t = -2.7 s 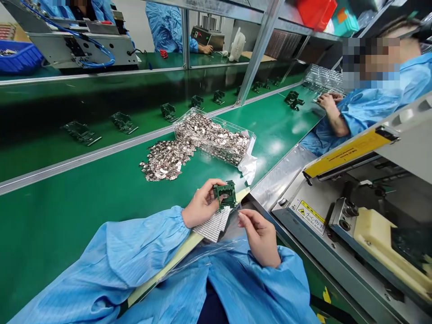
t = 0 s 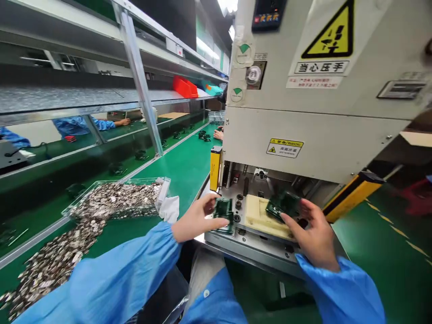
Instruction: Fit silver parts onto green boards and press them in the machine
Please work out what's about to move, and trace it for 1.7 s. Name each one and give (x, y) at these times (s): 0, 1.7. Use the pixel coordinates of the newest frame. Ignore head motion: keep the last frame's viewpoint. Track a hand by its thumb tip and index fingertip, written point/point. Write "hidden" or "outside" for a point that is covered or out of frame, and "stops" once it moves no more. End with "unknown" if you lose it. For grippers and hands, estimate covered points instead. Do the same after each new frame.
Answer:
green circuit board: (283, 207) outside
left hand: (230, 224)/(225, 203) outside

